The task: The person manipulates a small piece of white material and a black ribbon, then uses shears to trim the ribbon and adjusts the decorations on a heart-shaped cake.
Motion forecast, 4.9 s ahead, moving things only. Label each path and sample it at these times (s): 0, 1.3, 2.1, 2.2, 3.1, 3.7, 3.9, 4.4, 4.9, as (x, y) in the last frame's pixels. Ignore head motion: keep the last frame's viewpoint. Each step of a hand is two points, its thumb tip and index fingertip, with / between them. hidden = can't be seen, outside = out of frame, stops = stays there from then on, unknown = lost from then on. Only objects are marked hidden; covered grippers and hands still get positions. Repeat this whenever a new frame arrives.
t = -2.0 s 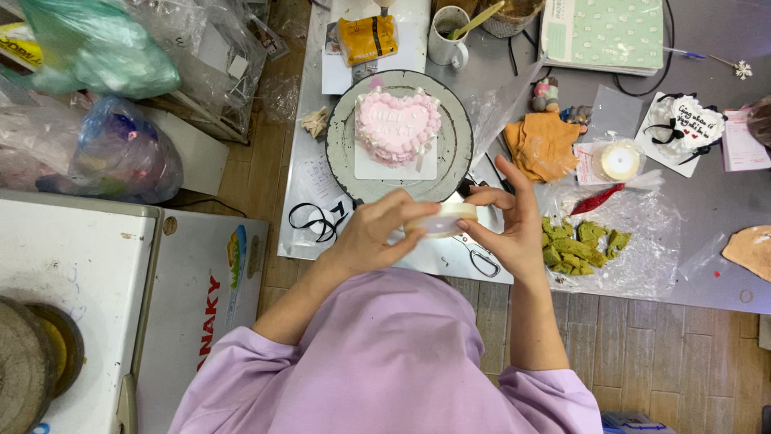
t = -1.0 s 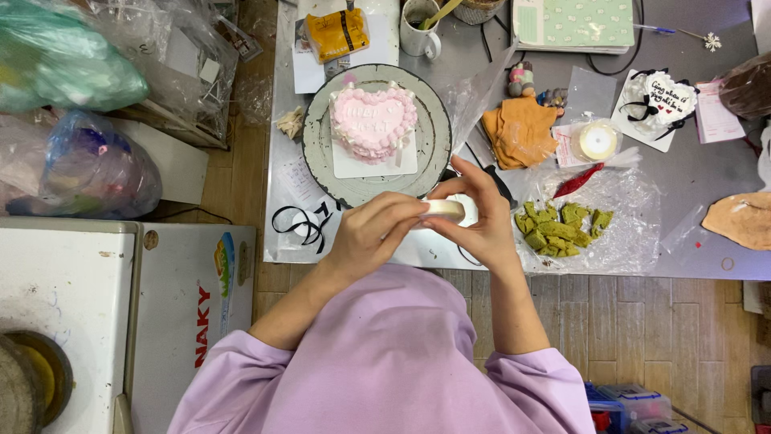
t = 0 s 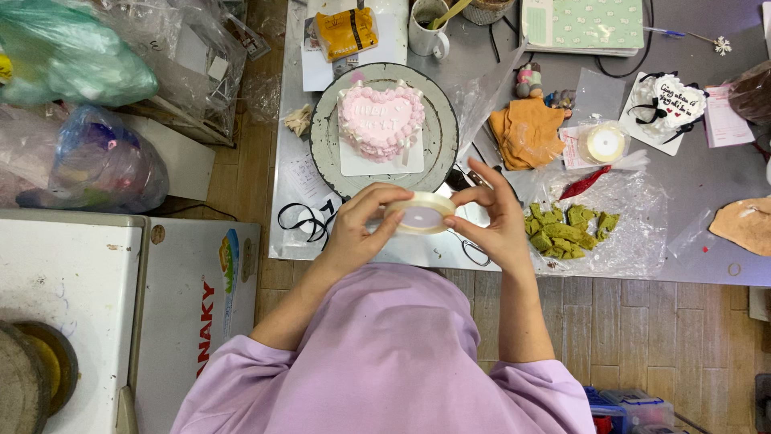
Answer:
cream ribbon spool: (420, 215) (428, 219) (428, 218) (427, 218) (438, 212) (414, 231) (416, 302) outside outside
left hand: (402, 212)/(409, 192) (413, 222)/(417, 200) (412, 222)/(416, 189) (412, 221)/(419, 193) (408, 217)/(408, 198) (406, 270)/(377, 243) (415, 331)/(394, 312) outside outside
right hand: (445, 222)/(472, 159) (440, 223)/(465, 175) (446, 215)/(460, 186) (446, 218)/(460, 185) (466, 210)/(483, 205) (443, 218)/(444, 199) (423, 265)/(422, 253) (423, 409)/(414, 406) outside

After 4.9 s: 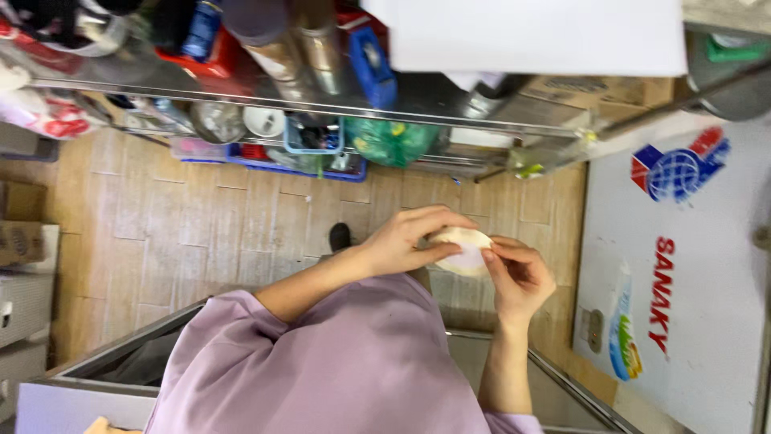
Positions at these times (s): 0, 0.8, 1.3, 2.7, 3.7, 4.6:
cream ribbon spool: (461, 251) (401, 216) (395, 211) (410, 188) (383, 273) (456, 202)
left hand: (455, 252)/(469, 227) (389, 223)/(383, 207) (385, 218)/(382, 201) (388, 212)/(400, 186) (367, 276)/(374, 261) (449, 198)/(464, 167)
right hand: (485, 253)/(498, 249) (501, 146)/(502, 138) (488, 94)/(489, 102) (422, 190)/(418, 198) (389, 267)/(403, 259) (482, 198)/(481, 192)

